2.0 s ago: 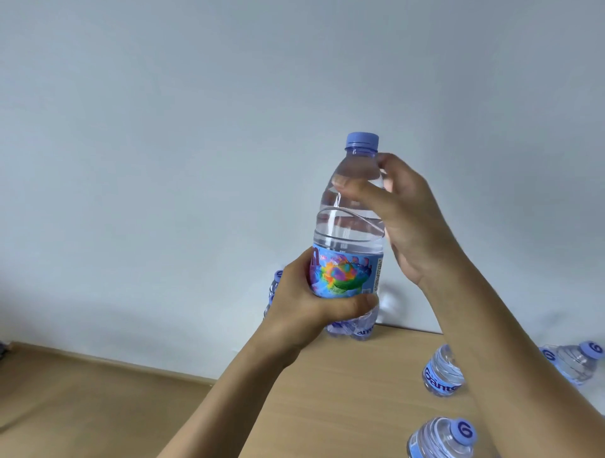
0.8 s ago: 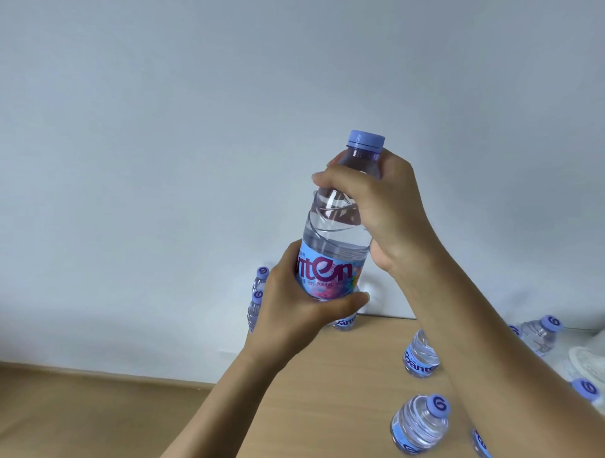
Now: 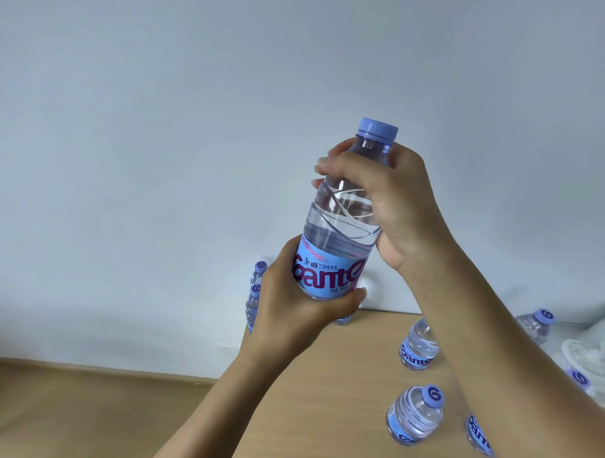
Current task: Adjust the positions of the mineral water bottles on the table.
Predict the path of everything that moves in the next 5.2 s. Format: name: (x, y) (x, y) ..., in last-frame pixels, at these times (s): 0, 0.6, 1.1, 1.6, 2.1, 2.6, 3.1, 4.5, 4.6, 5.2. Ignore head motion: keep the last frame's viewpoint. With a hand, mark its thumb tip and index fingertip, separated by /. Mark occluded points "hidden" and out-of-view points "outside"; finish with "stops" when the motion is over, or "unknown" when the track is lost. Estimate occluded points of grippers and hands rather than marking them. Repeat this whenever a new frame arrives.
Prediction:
clear water bottle with blue cap and label: (344, 221) (338, 225) (318, 254) (307, 320) (303, 349) (294, 330) (287, 310) (293, 315) stops
clear water bottle with blue cap and label: (414, 415) (414, 415) (414, 415) (414, 415) (414, 415) (414, 415) (414, 415) (414, 415) (416, 410) (412, 366)
left hand: (362, 296)/(332, 252) (360, 301)/(336, 263) (340, 315)/(322, 283) (319, 360)/(309, 328) (314, 384)/(302, 349) (304, 360)/(288, 335) (293, 342)/(282, 331) (393, 432)/(393, 395) (396, 437)/(395, 399) (413, 421)/(410, 378)
right hand: (319, 169)/(331, 162) (312, 173)/(319, 174) (304, 212)/(307, 221) (298, 302)/(302, 296) (294, 349)/(298, 328) (287, 330)/(290, 312) (279, 310)/(285, 294) (419, 393)/(422, 376) (409, 406)/(418, 386) (403, 338)/(407, 342)

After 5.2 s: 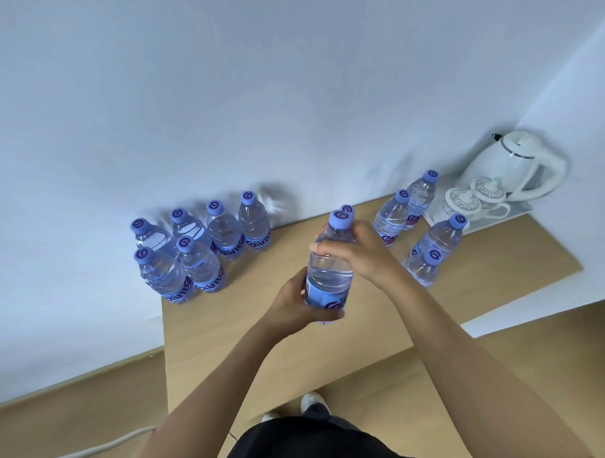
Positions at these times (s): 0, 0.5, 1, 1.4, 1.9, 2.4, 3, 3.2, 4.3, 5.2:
clear water bottle with blue cap and label: (331, 267) (306, 206) (305, 200) (305, 196) (302, 187) (301, 185) (288, 171) (292, 173) (293, 168) (241, 229)
left hand: (342, 315)/(332, 278) (327, 256)/(299, 229) (330, 252)/(322, 234) (336, 250)/(311, 218) (326, 253)/(312, 233) (330, 254)/(312, 221) (326, 239)/(299, 210) (333, 244)/(302, 210) (321, 259)/(292, 208) (272, 282)/(246, 252)
right hand: (313, 246)/(319, 249) (278, 173)/(296, 174) (282, 159)/(279, 146) (277, 146)/(291, 139) (278, 130)/(275, 121) (267, 136)/(280, 126) (240, 112)/(270, 111) (253, 125)/(274, 116) (265, 124)/(268, 103) (219, 201)/(221, 202)

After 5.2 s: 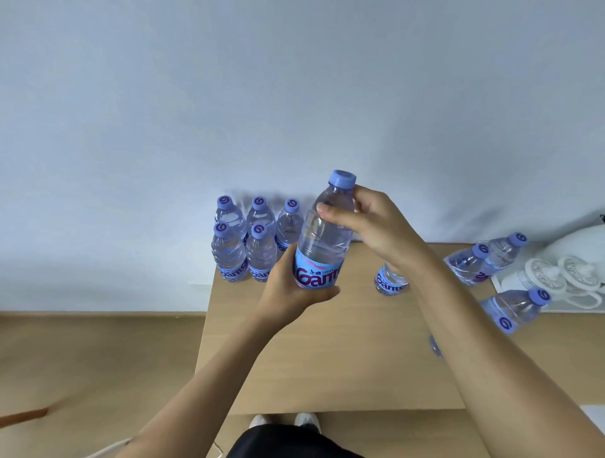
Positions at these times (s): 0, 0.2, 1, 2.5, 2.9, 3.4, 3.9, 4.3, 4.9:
clear water bottle with blue cap and label: (325, 236) (310, 257) (292, 280) (297, 246) stops
clear water bottle with blue cap and label: (391, 279) (391, 279) (391, 279) (391, 279) (404, 265) (384, 263) (360, 236) (370, 233) (366, 223)
left hand: (335, 294)/(318, 258) (325, 306)/(305, 270) (304, 314)/(285, 290) (365, 279)/(348, 264) (374, 277)/(360, 258) (359, 293)/(341, 268) (377, 272)/(353, 239) (370, 286)/(366, 259) (379, 290)/(366, 240)
right hand: (320, 206)/(321, 207) (301, 244)/(306, 238) (285, 287)/(288, 264) (365, 232)/(381, 211) (390, 254)/(409, 244) (371, 249)/(384, 251) (341, 206)/(356, 213) (359, 182)/(347, 179) (351, 153)/(358, 164)

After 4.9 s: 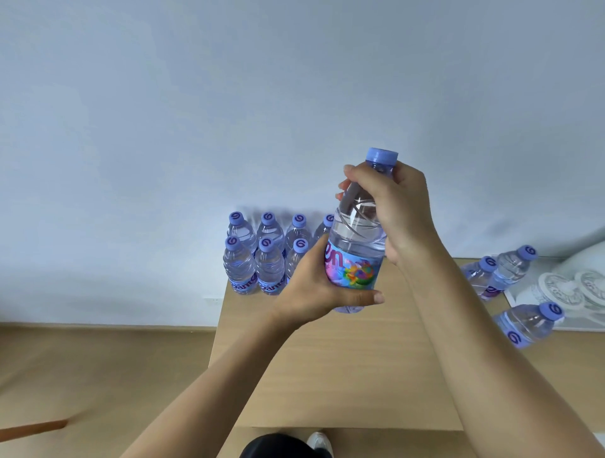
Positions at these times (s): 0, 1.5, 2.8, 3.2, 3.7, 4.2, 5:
clear water bottle with blue cap and label: (360, 233) (348, 208) (330, 206) (318, 204) (318, 209) (322, 240) (333, 302)
left hand: (376, 298)/(364, 250) (363, 286)/(362, 259) (358, 285)/(345, 240) (341, 287)/(345, 257) (346, 288)/(340, 259) (342, 302)/(325, 266) (340, 344)/(328, 305)
right hand: (346, 169)/(352, 179) (342, 136)/(333, 154) (320, 137)/(330, 149) (320, 136)/(314, 137) (322, 149)/(321, 150) (327, 194)/(322, 198) (332, 298)/(333, 283)

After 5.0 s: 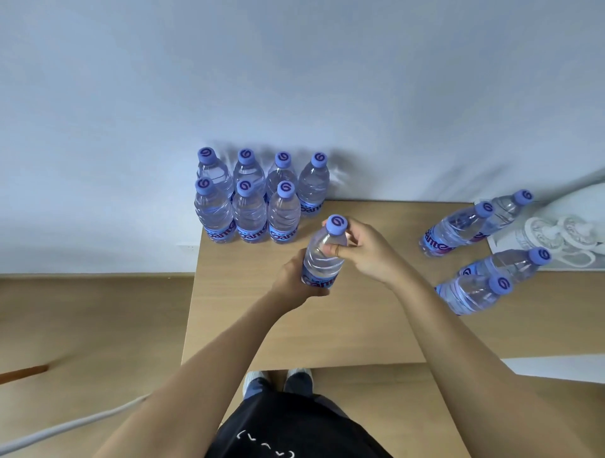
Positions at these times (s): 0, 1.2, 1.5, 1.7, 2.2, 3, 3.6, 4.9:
clear water bottle with blue cap and label: (325, 253) (327, 220) (325, 209) (324, 205) (325, 204) (335, 206) (335, 206) hidden
clear water bottle with blue cap and label: (455, 229) (455, 229) (455, 229) (455, 229) (455, 229) (455, 229) (458, 230) (352, 147)
left hand: (329, 293)/(315, 254) (330, 252)/(310, 229) (325, 242)/(304, 231) (322, 239)/(304, 233) (336, 241)/(313, 239) (391, 225)/(378, 221) (372, 227)/(359, 224) (376, 216)/(357, 176)
right hand: (323, 248)/(324, 231) (323, 226)/(323, 206) (320, 214)/(320, 194) (318, 212)/(321, 191) (316, 213)/(319, 190) (461, 200)/(479, 176) (449, 213)/(463, 215) (335, 32)/(336, 81)

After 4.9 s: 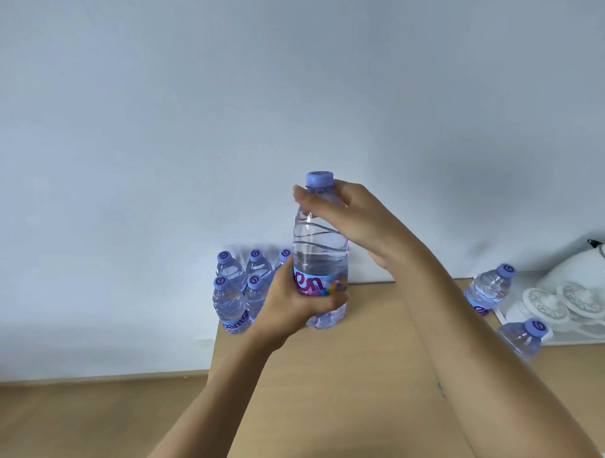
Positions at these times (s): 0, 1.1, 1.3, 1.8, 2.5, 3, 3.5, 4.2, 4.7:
clear water bottle with blue cap and label: (320, 250) (314, 234) (320, 235) (310, 236) (307, 226) (301, 223) (287, 225) (233, 261) (225, 317)
left hand: (345, 300)/(331, 269) (327, 303)/(322, 270) (333, 309)/(330, 282) (336, 308)/(327, 277) (318, 298)/(331, 263) (323, 297)/(316, 260) (311, 303)/(311, 263) (263, 323)/(255, 288) (250, 369)/(239, 332)
right hand: (293, 191)/(303, 210) (310, 154)/(301, 181) (313, 151)/(299, 169) (287, 159)/(297, 176) (292, 150)/(291, 168) (283, 135)/(289, 163) (274, 154)/(266, 173) (212, 205)/(214, 218) (196, 306)/(208, 301)

